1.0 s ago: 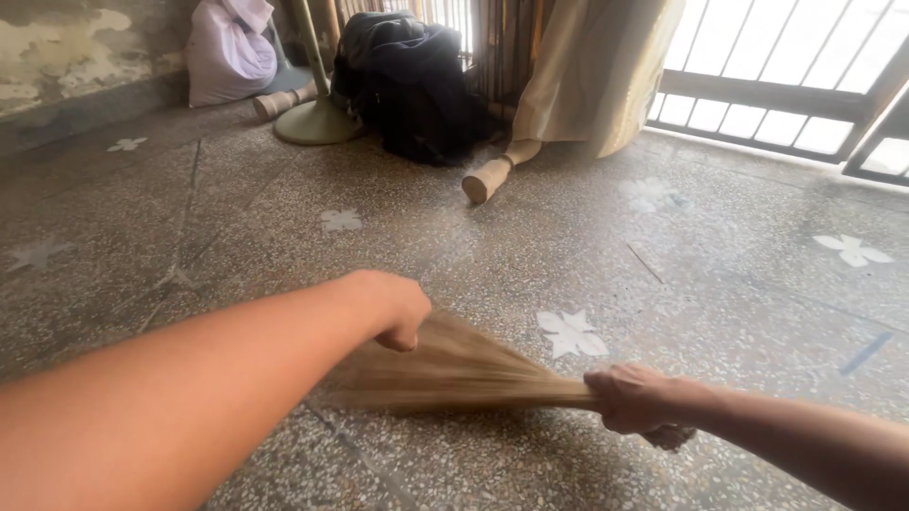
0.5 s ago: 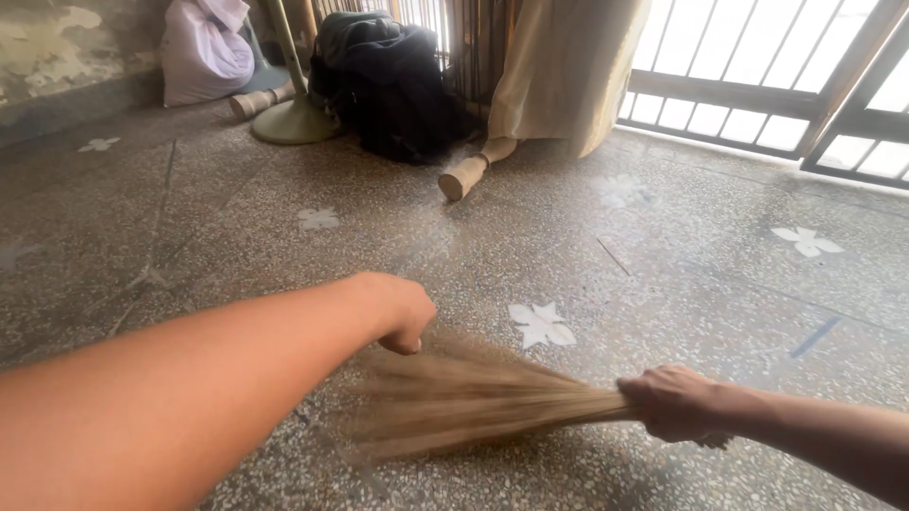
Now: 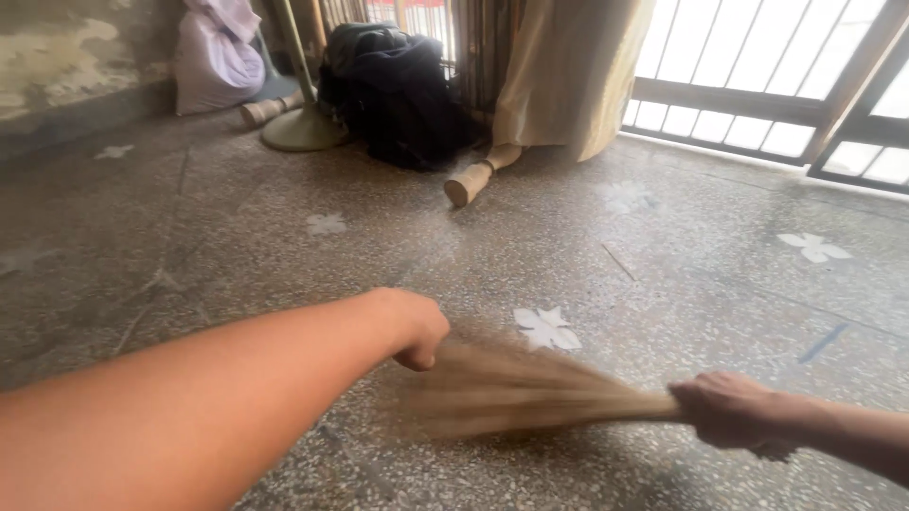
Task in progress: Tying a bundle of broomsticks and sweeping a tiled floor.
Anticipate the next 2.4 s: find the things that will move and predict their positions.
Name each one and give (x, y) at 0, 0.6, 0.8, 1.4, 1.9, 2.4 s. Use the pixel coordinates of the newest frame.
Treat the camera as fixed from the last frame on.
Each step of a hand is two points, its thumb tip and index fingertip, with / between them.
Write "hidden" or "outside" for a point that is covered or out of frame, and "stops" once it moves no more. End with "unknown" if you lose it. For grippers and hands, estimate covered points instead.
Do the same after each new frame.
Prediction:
bundle of broomsticks: (568, 400) (663, 371) (690, 472) outside outside outside
left hand: (410, 359)/(410, 350) (451, 366)/(437, 351) (479, 377)/(469, 363) (625, 409)/(619, 393) (903, 443)/(888, 416) outside
right hand: (680, 412)/(680, 418) (771, 417)/(784, 430) (829, 463)/(835, 474) outside outside outside

